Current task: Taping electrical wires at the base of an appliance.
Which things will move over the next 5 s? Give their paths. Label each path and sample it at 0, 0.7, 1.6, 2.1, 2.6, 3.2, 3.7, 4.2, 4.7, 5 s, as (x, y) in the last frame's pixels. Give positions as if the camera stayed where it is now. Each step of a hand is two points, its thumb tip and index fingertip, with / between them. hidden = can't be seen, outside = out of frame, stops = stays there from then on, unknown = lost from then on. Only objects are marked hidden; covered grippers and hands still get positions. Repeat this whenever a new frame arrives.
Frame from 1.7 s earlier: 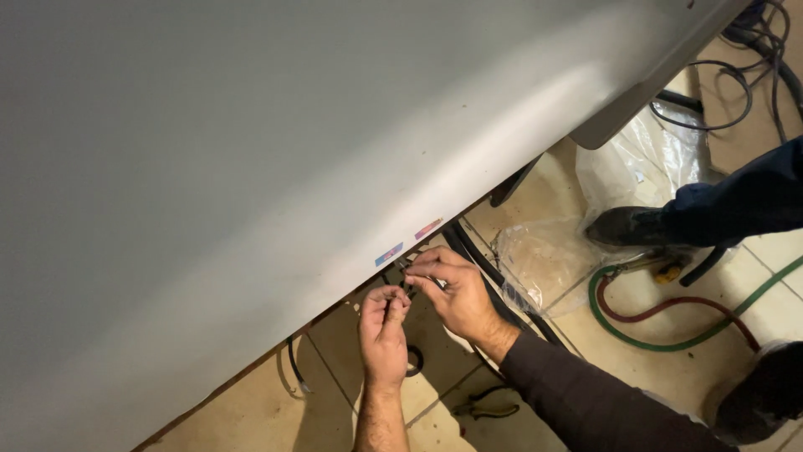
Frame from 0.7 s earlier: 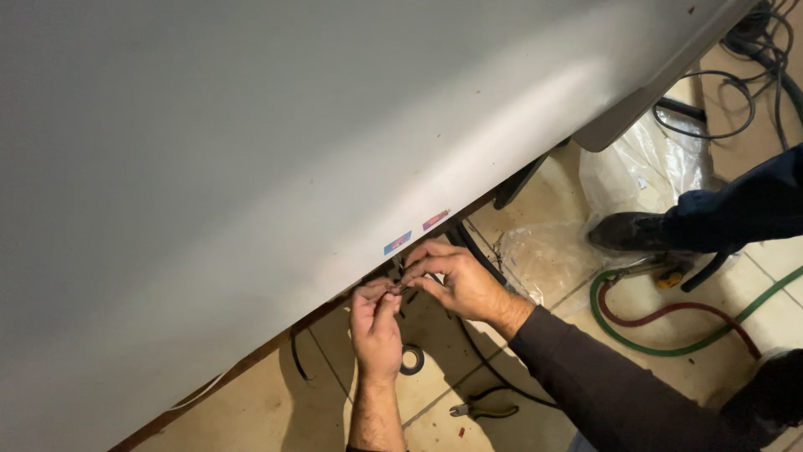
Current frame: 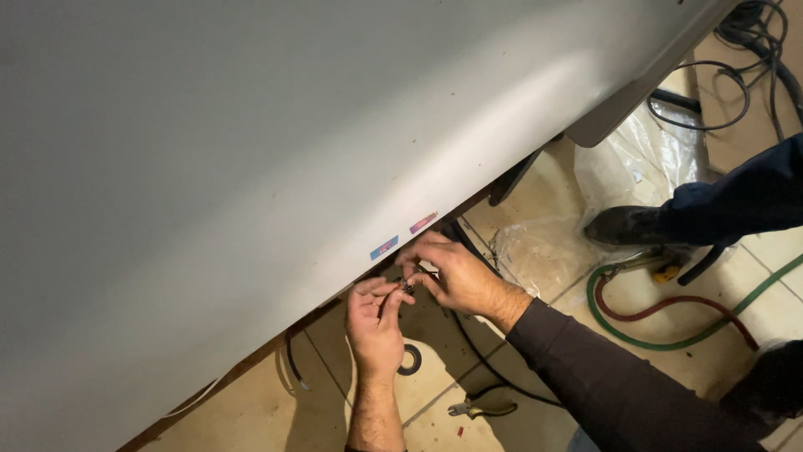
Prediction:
left hand: (399, 296)/(384, 283) (401, 293)/(398, 288) (406, 295)/(397, 286) (408, 291)/(400, 279) (401, 300)/(408, 286) (419, 294)/(411, 289) (401, 293)/(407, 289) (409, 299)/(411, 298) (409, 305)/(411, 301) (414, 306)/(411, 302)
right hand: (414, 283)/(404, 266) (413, 284)/(409, 281) (413, 285)/(414, 276) (426, 285)/(419, 275) (425, 281)/(418, 280) (435, 287)/(420, 274) (426, 280)/(417, 278) (434, 289)/(421, 285) (429, 293)/(429, 284) (433, 295)/(430, 286)

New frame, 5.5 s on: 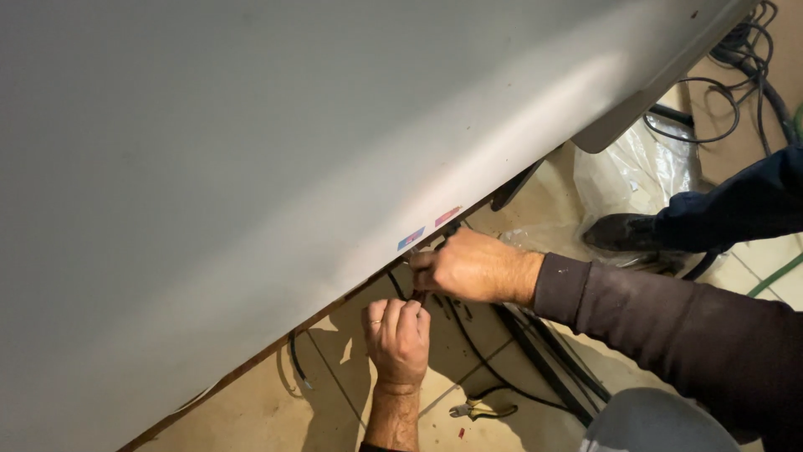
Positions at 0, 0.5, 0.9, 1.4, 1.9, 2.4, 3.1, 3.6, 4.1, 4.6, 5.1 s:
black electrical tape roll: (418, 359) (418, 359) (418, 359) (418, 359) (418, 359) (418, 359) (418, 359) (429, 365) (431, 404) (431, 387) (432, 389)
black cable with spliced wire ends: (418, 295) (418, 292) (424, 277) (444, 269) (461, 260) (456, 256) (429, 252) stops
left hand: (415, 303)/(419, 303) (422, 305)/(426, 299) (422, 301)/(415, 292) (423, 305)/(421, 299) (413, 304)/(417, 296) (410, 298)/(413, 289) (396, 312)/(376, 301) (440, 387)/(428, 355) (421, 418)/(409, 418) (420, 393)/(430, 393) (422, 401)/(424, 369)
right hand: (434, 284)/(431, 282) (447, 287)/(432, 284) (433, 291)/(431, 283) (443, 286)/(436, 276) (431, 293)/(430, 281) (418, 285)/(416, 274) (439, 280)/(428, 275) (480, 332)/(474, 315) (459, 408)/(427, 379) (462, 402)/(453, 378) (472, 383)/(471, 383)

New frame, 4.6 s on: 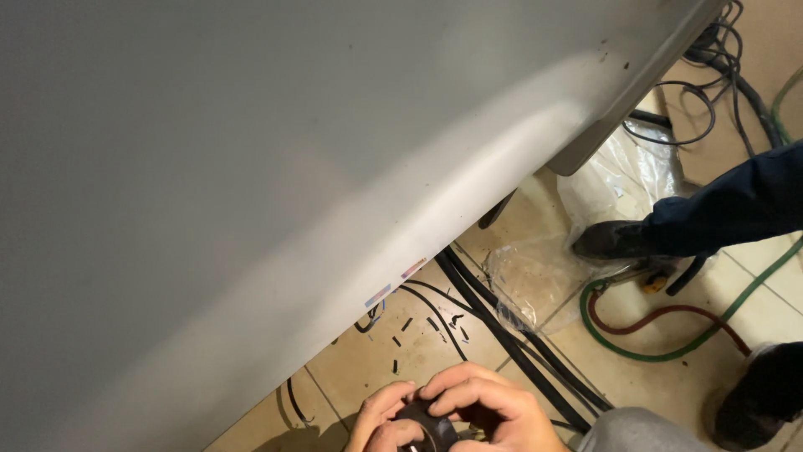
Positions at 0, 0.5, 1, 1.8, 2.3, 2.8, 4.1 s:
black electrical tape roll: (423, 431) (422, 434) (407, 435) (376, 418) (416, 398) (446, 383) (446, 383)
black cable with spliced wire ends: (371, 316) (371, 316) (371, 316) (371, 316) (371, 316) (371, 316) (327, 332)
short strip of black tape: hidden hidden hidden (429, 385) (524, 273) (468, 344) (374, 309)
left hand: (417, 432)/(428, 431) (421, 440)/(420, 405) (396, 447)/(399, 412) (401, 425)/(389, 422) unknown
right hand: (450, 450)/(442, 421) (457, 431)/(459, 428) (461, 431)/(436, 372) (420, 415)/(439, 377) (500, 278)/(515, 274) (457, 350)/(458, 346) (386, 317)/(379, 301)

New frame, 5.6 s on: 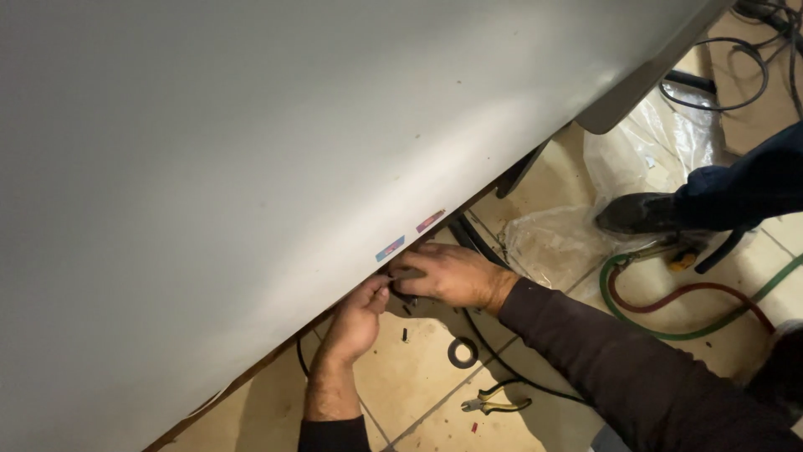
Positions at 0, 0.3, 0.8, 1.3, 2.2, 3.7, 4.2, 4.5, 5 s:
short strip of black tape: (393, 284) (392, 275) (396, 266) (396, 282) (402, 269) (392, 293) hidden hidden hidden
left hand: (385, 289)/(392, 282) (399, 287)/(389, 279) (400, 287)/(398, 280) (400, 303)/(395, 282) (401, 285)/(397, 277) (404, 306)/(400, 300) (404, 294)/(403, 289) (413, 298)/(410, 287) (409, 283)/(402, 267)
right hand: (408, 287)/(398, 283) (398, 279)/(397, 267) (411, 271)/(400, 251) (410, 284)/(411, 276) (413, 260)/(406, 229) (405, 294)/(402, 293) (406, 286)/(413, 285) (412, 285)/(410, 288) (416, 285)/(414, 296)

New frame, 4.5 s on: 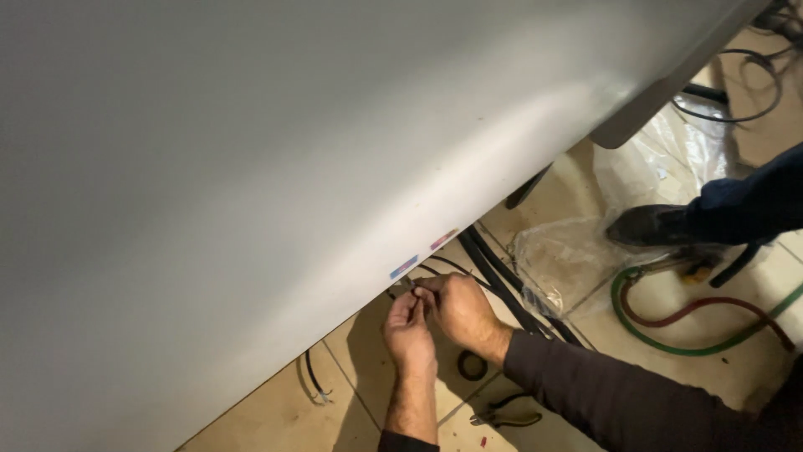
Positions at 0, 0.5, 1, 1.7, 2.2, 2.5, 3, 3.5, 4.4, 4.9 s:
black electrical tape roll: (472, 365) (472, 365) (472, 365) (463, 371) (449, 331) (470, 317) (485, 320) (493, 319) (501, 323) (494, 319)
black cable with spliced wire ends: (409, 288) (410, 284) (411, 278) (397, 311) (374, 315) stops
left hand: (421, 304)/(418, 293) (417, 290)/(410, 274) (382, 282)/(375, 278) (414, 314)/(423, 311) (426, 326)/(424, 312) (462, 334)/(449, 308) (463, 326)/(462, 312) (465, 322)/(466, 308) (470, 318)/(468, 316) (454, 318)/(456, 307)
right hand: (421, 292)/(418, 295) (424, 291)/(422, 303) (419, 279)/(426, 282) (449, 374)/(470, 351) (479, 355)/(443, 295) (494, 338)/(471, 294) (517, 338)/(474, 302) (520, 341)/(480, 301) (529, 345)/(485, 306) (527, 338)/(483, 304)

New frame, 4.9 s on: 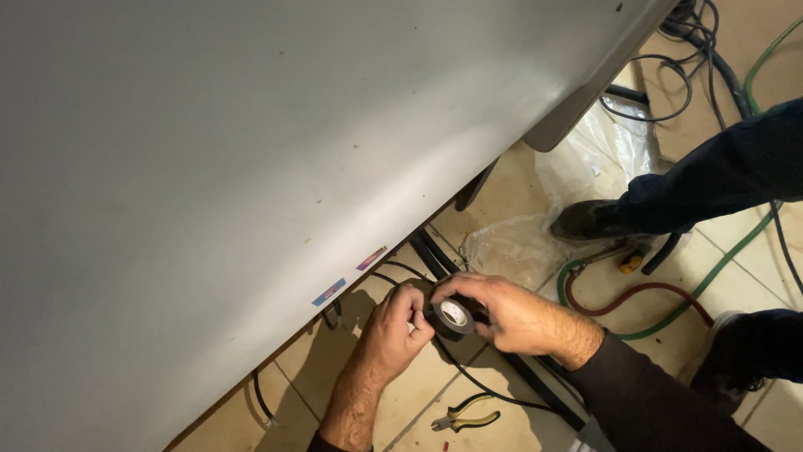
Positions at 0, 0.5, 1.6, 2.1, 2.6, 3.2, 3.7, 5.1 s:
black electrical tape roll: (452, 316) (443, 310) (367, 317) (367, 322) (354, 319) (349, 330) (369, 312) (382, 307)
black cable with spliced wire ends: (331, 315) (331, 315) (350, 321) (348, 325) (344, 326) (344, 314) (349, 319) (361, 321)
left hand: (416, 318)/(417, 308) (421, 307)/(420, 300) (354, 339)/(343, 324) (362, 337)/(347, 321) (348, 341)/(352, 335) (365, 345)/(354, 332) (359, 341)/(356, 329) (336, 303)/(352, 304)
right hand: (484, 332)/(439, 302) (459, 334)/(457, 323) (369, 336)/(375, 308) (366, 334)/(379, 317) (362, 327)/(354, 308) (350, 296)/(349, 294) (365, 325)/(368, 296) (376, 339)/(369, 299)

